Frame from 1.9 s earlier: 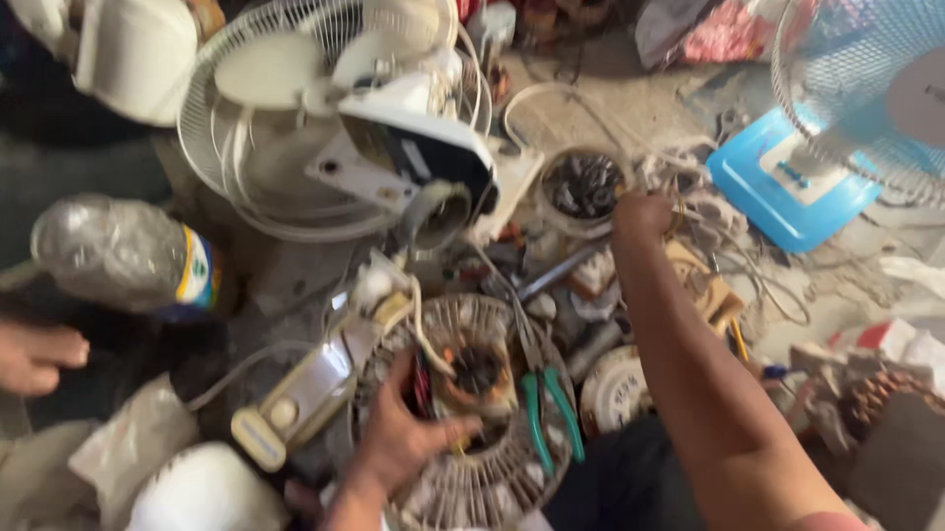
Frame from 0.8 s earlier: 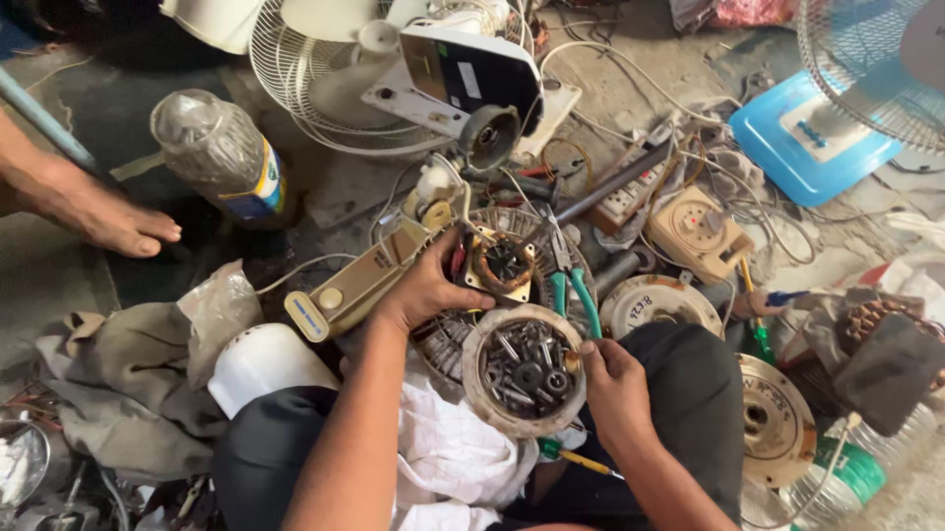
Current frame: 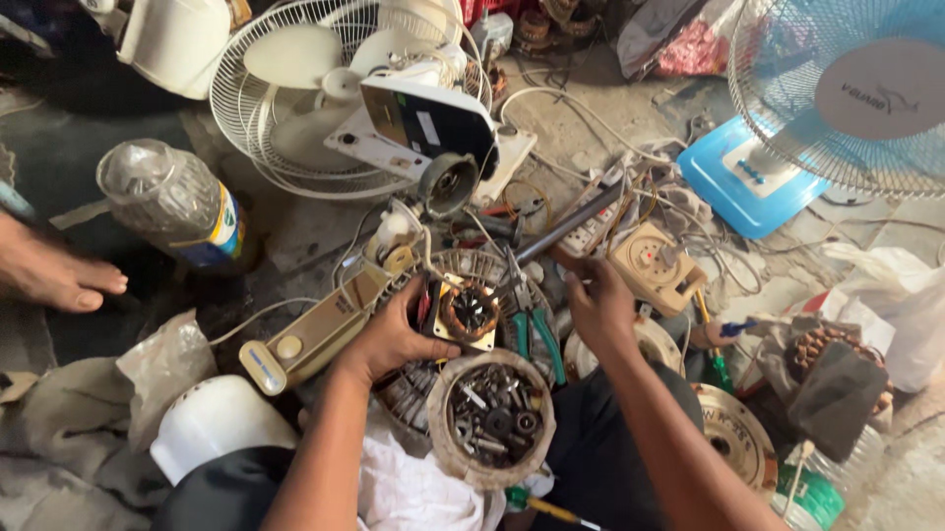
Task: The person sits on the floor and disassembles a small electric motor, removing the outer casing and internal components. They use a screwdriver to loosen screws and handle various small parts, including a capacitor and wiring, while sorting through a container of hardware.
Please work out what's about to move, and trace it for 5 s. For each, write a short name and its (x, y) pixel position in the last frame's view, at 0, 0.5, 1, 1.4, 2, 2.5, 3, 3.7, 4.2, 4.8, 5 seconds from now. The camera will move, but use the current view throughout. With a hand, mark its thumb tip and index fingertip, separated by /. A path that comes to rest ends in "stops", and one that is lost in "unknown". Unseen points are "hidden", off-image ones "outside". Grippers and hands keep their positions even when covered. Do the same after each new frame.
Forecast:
green-handled pliers: (529, 314) (526, 302) (553, 269) (507, 247) (452, 249) (466, 253) (474, 262) (486, 246) (575, 303) hidden hidden
small motor with copper windings and shaft: (464, 313) (466, 312) (477, 309) (481, 308) (479, 306) (480, 306) (476, 306) (477, 304) (470, 308) (469, 295) (473, 299)
left hand: (456, 356)/(453, 279) (461, 355)/(452, 278) (472, 353)/(462, 273) (472, 353)/(451, 267) (473, 352)/(468, 289) (472, 352)/(467, 276) (473, 353)/(460, 270) (471, 353)/(462, 274) (466, 353)/(450, 270) (479, 340)/(452, 273) (480, 344)/(457, 269)
right hand: (571, 277)/(577, 264) (515, 342)/(552, 292) (580, 287)/(576, 266) (557, 279)/(533, 245) (495, 288)/(472, 236) (515, 273)/(498, 221) (515, 284)/(504, 249) (504, 263)/(513, 245) (582, 320)/(600, 313) (563, 382)/(556, 366) (537, 382)/(532, 367)

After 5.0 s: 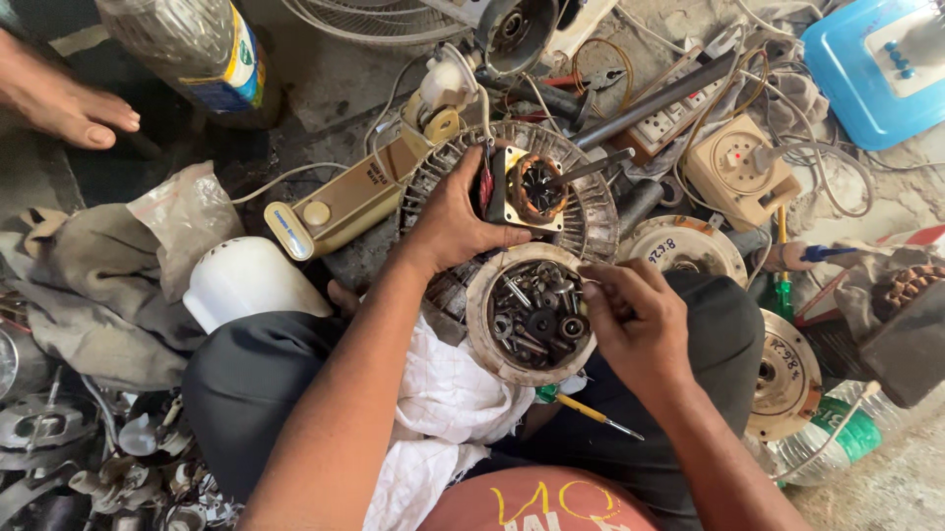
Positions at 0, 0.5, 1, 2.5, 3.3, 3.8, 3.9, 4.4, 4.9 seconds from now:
small motor with copper windings and shaft: (526, 189) (526, 188) (491, 191) (502, 188) (507, 192) stops
black smartphone: (912, 342) (912, 342) (891, 336) (776, 312) (729, 351) (705, 344) (706, 345) (710, 344) (700, 344)
left hand: (529, 241)/(511, 151) (525, 238)/(503, 149) (490, 231)/(486, 161) (505, 231)/(501, 156) stops
right hand: (589, 288)/(586, 271) (596, 316)/(594, 303) (855, 315)/outside (844, 292)/(749, 271) (713, 392)/(746, 322) (706, 368)/(749, 320) (690, 362)/(756, 316) (721, 402)/(756, 321) (810, 322)/(769, 307)

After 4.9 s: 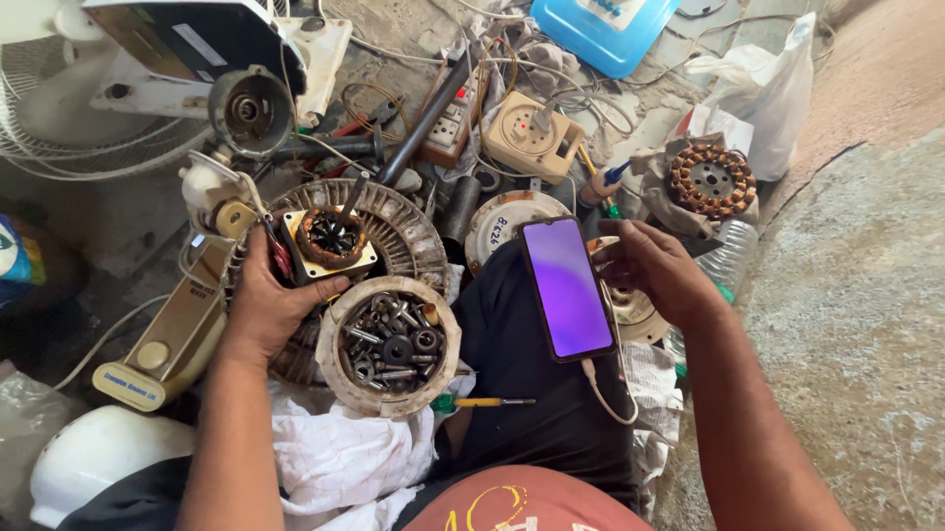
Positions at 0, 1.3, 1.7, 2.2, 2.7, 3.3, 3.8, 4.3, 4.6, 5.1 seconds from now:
small motor with copper windings and shaft: (325, 243) (329, 242) (327, 243) (324, 245) (330, 240) (337, 235) (342, 232) (350, 224) stops
black smartphone: (567, 288) (559, 268) (581, 226) (700, 181) (721, 169) (720, 165) (701, 184) (671, 214) stops
left hand: (346, 281)/(305, 220) (349, 279)/(311, 221) (347, 281)/(309, 220) (342, 282)/(305, 226) (347, 281)/(312, 220) (361, 275)/(313, 214) (364, 274)/(315, 211) (374, 269)/(308, 200) (375, 266)/(309, 197) (372, 267)/(299, 199)
right hand: (627, 227)/(600, 230) (542, 320)/(613, 228) (570, 278)/(625, 199) (664, 218)/(755, 158) (687, 190)/(762, 161) (694, 165)/(721, 164) (476, 281)/(467, 256) (428, 352)/(409, 309) (413, 354)/(382, 288) (402, 339)/(384, 285)

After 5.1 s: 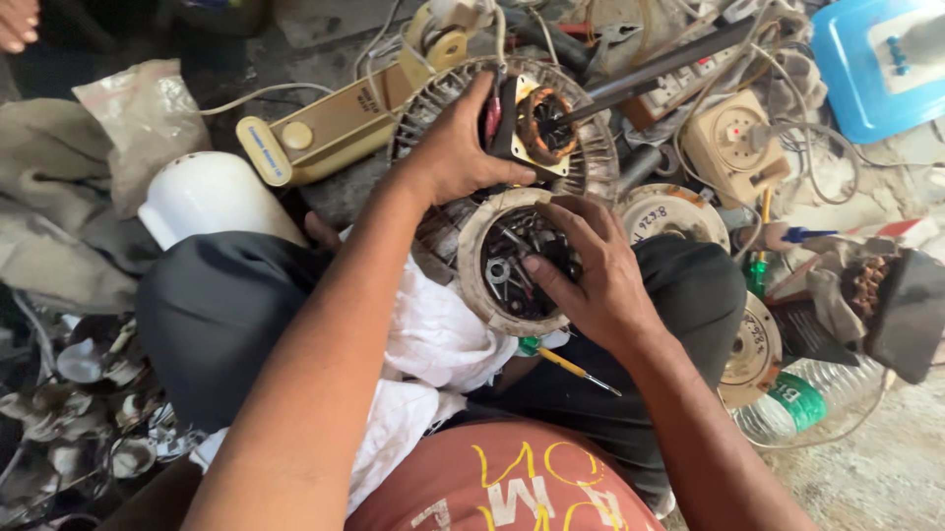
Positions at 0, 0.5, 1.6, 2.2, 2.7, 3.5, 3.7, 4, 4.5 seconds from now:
left hand: (530, 180)/(504, 71) (529, 182)/(503, 70) (529, 182)/(512, 81) (527, 185)/(497, 70) (524, 185)/(512, 89) (520, 188)/(509, 91) (520, 187)/(506, 89) (521, 185)/(507, 80) (524, 186)/(511, 96)
right hand: (532, 266)/(548, 206) (533, 322)/(520, 309) (540, 321)/(527, 309) (578, 312)/(575, 297) (541, 322)/(510, 289) (511, 343)/(511, 312) (523, 328)/(525, 309) (544, 303)/(560, 276) (513, 306)/(525, 264)

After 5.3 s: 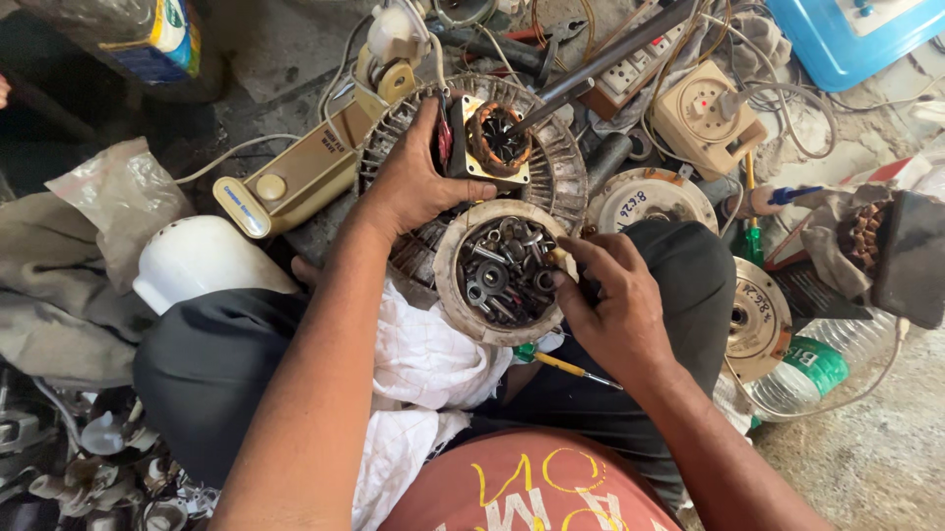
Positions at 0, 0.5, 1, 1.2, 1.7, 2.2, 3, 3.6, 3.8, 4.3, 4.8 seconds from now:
small cream plastic part: (565, 264) (528, 286) (486, 310) stops
right hand: (562, 277)/(564, 242) (559, 275)/(568, 266) (591, 266)/(597, 235) (531, 279)/(550, 224) (489, 321)/(487, 280) (587, 283)/(580, 265) (575, 299)/(564, 269) (588, 289)/(573, 285) (584, 296)/(576, 283) (582, 257)/(569, 248) (583, 266)/(569, 256)

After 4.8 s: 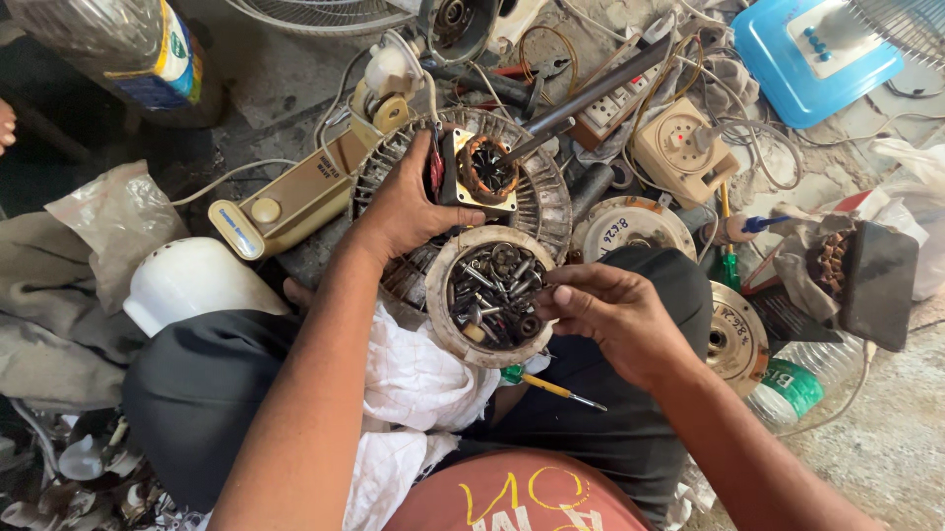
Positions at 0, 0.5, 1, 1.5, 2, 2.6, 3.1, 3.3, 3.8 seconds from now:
round bowl of screws and hardware: (493, 295) (493, 295) (493, 295) (493, 295) (493, 295) (493, 295) (516, 286) (530, 285) (553, 277)
right hand: (567, 291)/(554, 281) (534, 310)/(539, 311) (550, 292)/(558, 278) (502, 273)/(508, 259) (542, 301)/(542, 289) (541, 289)/(570, 245) (581, 274)/(574, 281) (597, 267)/(592, 277) (614, 244)/(605, 256)

